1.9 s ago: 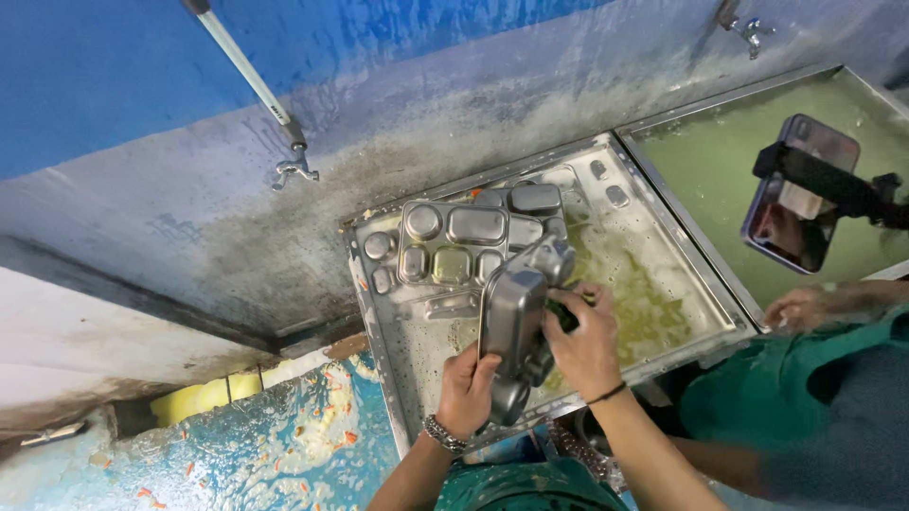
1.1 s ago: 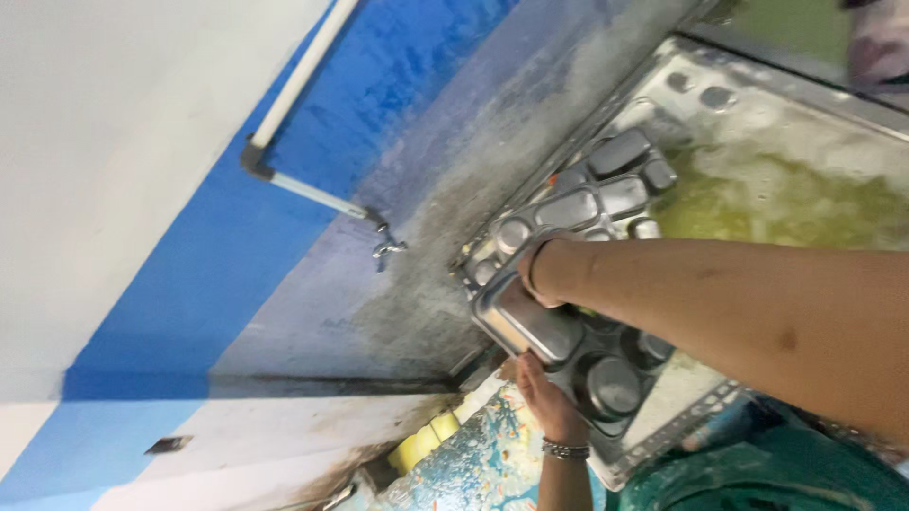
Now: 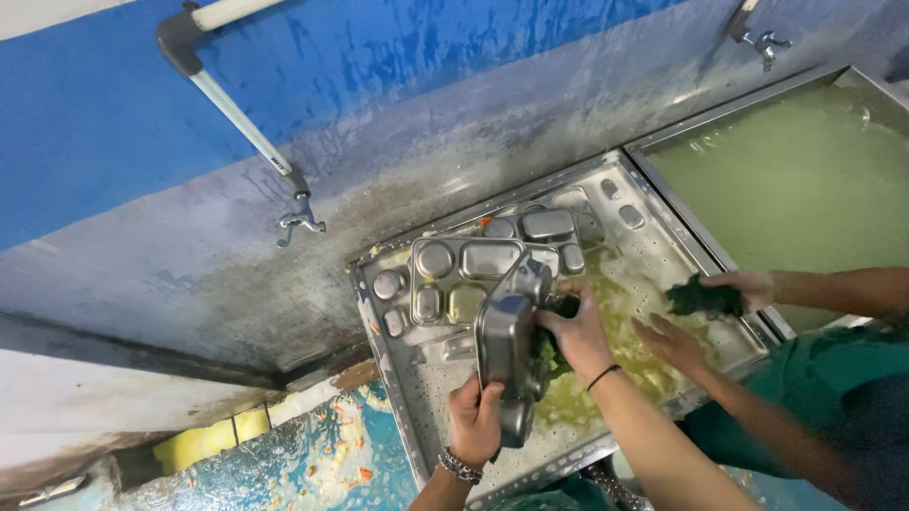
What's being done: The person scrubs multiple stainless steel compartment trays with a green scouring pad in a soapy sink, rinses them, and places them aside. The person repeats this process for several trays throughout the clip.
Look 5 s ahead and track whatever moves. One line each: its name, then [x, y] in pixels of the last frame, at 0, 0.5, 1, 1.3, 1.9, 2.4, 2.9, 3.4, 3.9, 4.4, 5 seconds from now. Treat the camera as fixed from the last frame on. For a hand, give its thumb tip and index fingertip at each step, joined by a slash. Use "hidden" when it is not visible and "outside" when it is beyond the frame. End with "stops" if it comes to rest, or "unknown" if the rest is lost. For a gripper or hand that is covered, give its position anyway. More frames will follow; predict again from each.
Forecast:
steel compartment tray: [511, 348] [541, 357] [522, 367] [492, 371] [507, 390] [541, 434] [547, 430] [535, 397] [532, 356] [506, 336] [550, 388]
green scouring pad: [554, 334] [562, 351] [598, 362] [592, 383] [571, 365] [591, 348] [607, 337] [599, 391] [542, 372] [538, 374] [584, 289]
left hand: [499, 382]/[501, 391] [521, 403]/[516, 401] [469, 392]/[486, 395] [444, 390]/[465, 395] [464, 410]/[480, 416] [478, 407]/[491, 428] [481, 412]/[493, 429] [527, 408]/[532, 378] [525, 397]/[518, 357] [501, 348]/[506, 346] [508, 371]/[515, 359]
right hand: [536, 313]/[556, 288] [544, 326]/[546, 305] [601, 320]/[579, 330] [600, 363]/[585, 342] [581, 326]/[577, 315] [552, 312]/[539, 313] [620, 303]/[611, 304] [617, 364]/[621, 344] [533, 380]/[546, 360] [528, 386]/[538, 368] [584, 298]/[596, 277]

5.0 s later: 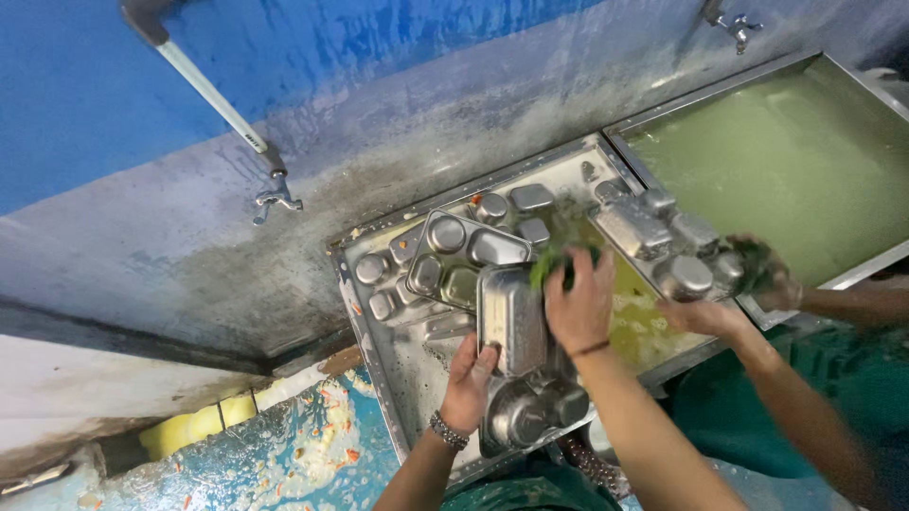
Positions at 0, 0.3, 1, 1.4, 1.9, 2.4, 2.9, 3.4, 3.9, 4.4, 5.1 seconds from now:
steel compartment tray: [525, 362] [497, 339] [511, 387] [513, 379] [512, 389] [489, 402] [495, 407] [518, 416] [515, 403] [511, 394] [489, 386]
green scouring pad: [558, 265] [563, 312] [532, 378] [485, 393] [489, 384] [615, 375] [572, 356] [492, 374] [551, 348] [486, 408] [504, 376]
left hand: [485, 346]/[493, 335] [427, 354]/[428, 335] [497, 391]/[458, 342] [452, 381]/[492, 367] [441, 381]/[489, 365] [428, 394]/[459, 382] [441, 406]/[458, 392] [496, 421]/[486, 375] [470, 412]/[481, 383] [480, 399]/[480, 359] [461, 409]/[465, 368]
right hand: [557, 274]/[570, 254] [577, 299]/[562, 291] [536, 358]/[520, 351] [494, 435]/[490, 395] [517, 377]/[506, 383] [630, 356]/[609, 338] [594, 369]/[571, 331] [483, 364]/[483, 361] [555, 330]/[536, 312] [483, 381]/[482, 364] [511, 373]/[514, 351]

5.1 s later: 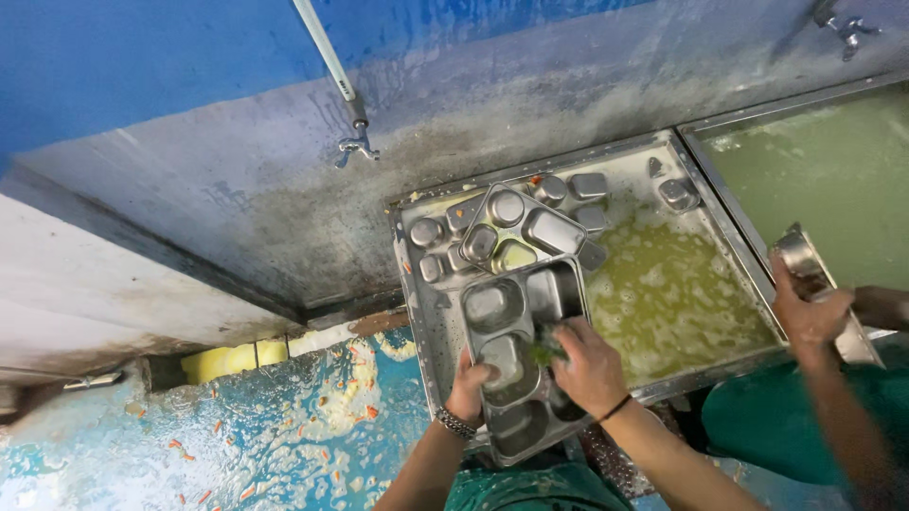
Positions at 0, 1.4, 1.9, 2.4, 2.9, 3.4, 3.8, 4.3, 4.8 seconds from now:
steel compartment tray: [528, 358] [543, 394] [546, 400] [543, 402] [538, 403] [526, 357] [542, 370] [508, 341] [520, 337]
green scouring pad: [547, 349] [592, 312] [591, 325] [588, 329] [570, 322] [581, 389] [535, 312] [537, 355] [529, 372]
left hand: [499, 375]/[507, 337] [496, 386]/[515, 360] [507, 399]/[507, 360] [507, 387]/[514, 353] [506, 391]/[516, 366] [482, 357]/[483, 334] [526, 375]/[513, 332] [480, 340]/[493, 329] [471, 335]/[487, 322]
right hand: [554, 348]/[560, 327] [589, 313]/[606, 289] [607, 295]/[606, 303] [602, 293]/[602, 292] [569, 297]/[577, 290] [594, 364]/[600, 360] [538, 329]/[539, 310] [528, 349]/[522, 334] [533, 381]/[522, 370]

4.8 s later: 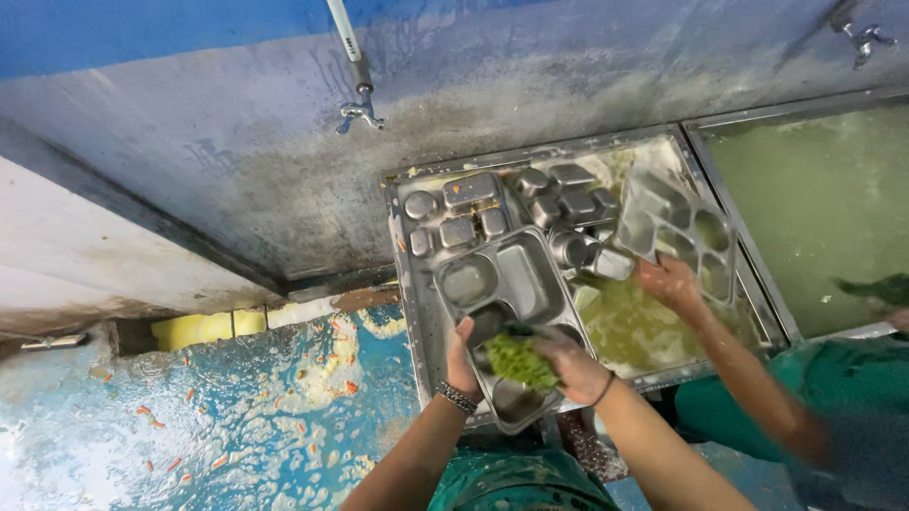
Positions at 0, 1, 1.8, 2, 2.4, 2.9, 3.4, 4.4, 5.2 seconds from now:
steel compartment tray: [514, 324] [489, 320] [486, 363] [485, 344] [494, 334] [487, 316] [472, 262] [494, 295] [513, 314]
green scouring pad: [521, 359] [557, 341] [593, 432] [608, 446] [607, 450] [606, 414] [588, 408] [596, 347] [559, 374]
left hand: [465, 318]/[481, 307] [460, 337]/[466, 313] [475, 356]/[471, 353] [496, 354]/[510, 365] [499, 340]/[502, 343] [489, 313]/[465, 299] [452, 277]/[434, 227] [443, 322]/[454, 262] [463, 339]/[472, 281]
right hand: [525, 368]/[514, 356] [560, 362]/[558, 350] [612, 418]/[592, 412] [677, 261]/[675, 264] [743, 285]/[746, 312] [734, 321]/[720, 333] [599, 380]/[595, 354] [581, 326]/[589, 284] [541, 354]/[556, 288]

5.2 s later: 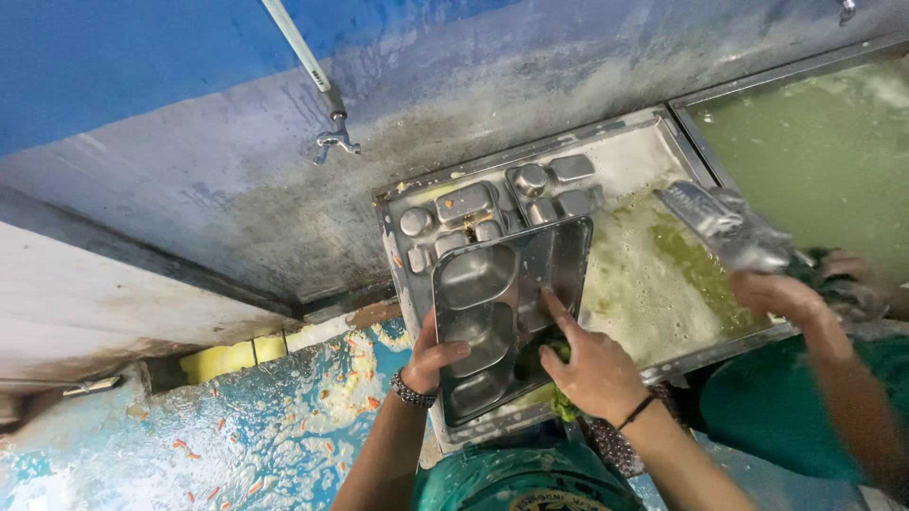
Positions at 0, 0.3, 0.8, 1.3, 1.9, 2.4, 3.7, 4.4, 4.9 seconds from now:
steel compartment tray: [508, 321] [514, 329] [533, 338] [536, 351] [541, 365] [525, 361] [516, 306] [550, 348] [552, 396]
green scouring pad: [560, 378] [573, 377] [582, 381] [563, 328] [568, 290] [549, 301] [612, 403] [702, 346] [595, 321]
left hand: [461, 351]/[466, 292] [465, 352]/[470, 300] [488, 361]/[494, 297] [508, 367]/[514, 311] [501, 368]/[496, 318] [505, 371]/[487, 319] [442, 318]/[461, 307] [489, 345]/[508, 346] [520, 388]/[526, 395]
right hand: [539, 359]/[549, 291] [551, 359]/[563, 289] [570, 360]/[575, 303] [566, 345]/[558, 308] [563, 309]/[566, 294] [543, 311]/[547, 291] [607, 413]/[600, 386] [742, 347]/[725, 316] [572, 285]/[583, 301]

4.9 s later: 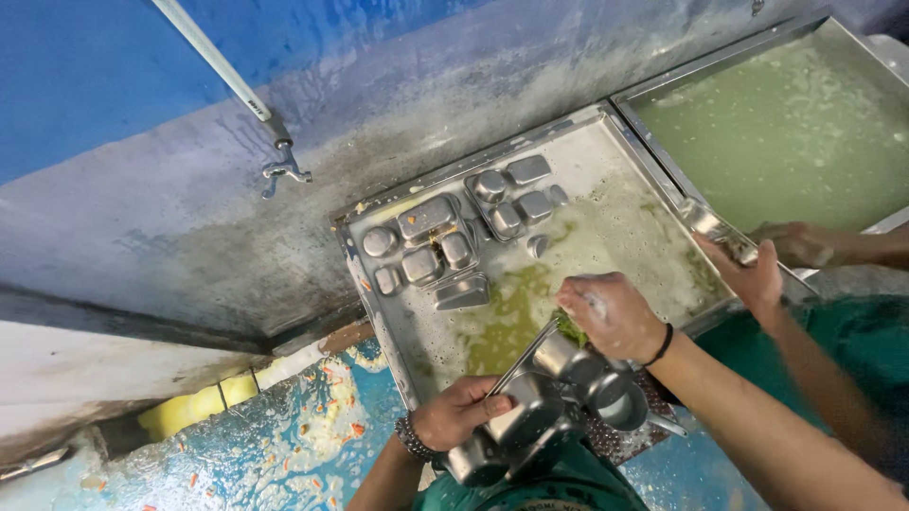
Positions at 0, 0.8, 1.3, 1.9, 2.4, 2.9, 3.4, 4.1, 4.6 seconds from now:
steel compartment tray: [540, 405] [545, 410] [528, 388] [482, 336] [499, 320] [442, 295] [451, 298] [467, 278] [679, 82]
green scouring pad: [572, 326] [598, 329] [609, 329] [649, 494] [632, 452] [604, 421] [600, 412] [615, 421] [668, 441]
left hand: [507, 402]/[514, 407] [525, 399]/[525, 413] [522, 392]/[514, 401] [503, 378]/[505, 354] [498, 314]/[484, 321] [407, 322]/[408, 303] [387, 326]/[403, 311] [421, 297]/[418, 286] [658, 98]/[629, 116]
right hand: [546, 294]/[558, 308] [541, 321]/[557, 320] [615, 312]/[611, 312] [642, 448]/[635, 429] [627, 419]/[619, 409] [590, 379]/[584, 372] [591, 385]/[577, 370] [608, 392]/[599, 368] [730, 196]/[680, 176]

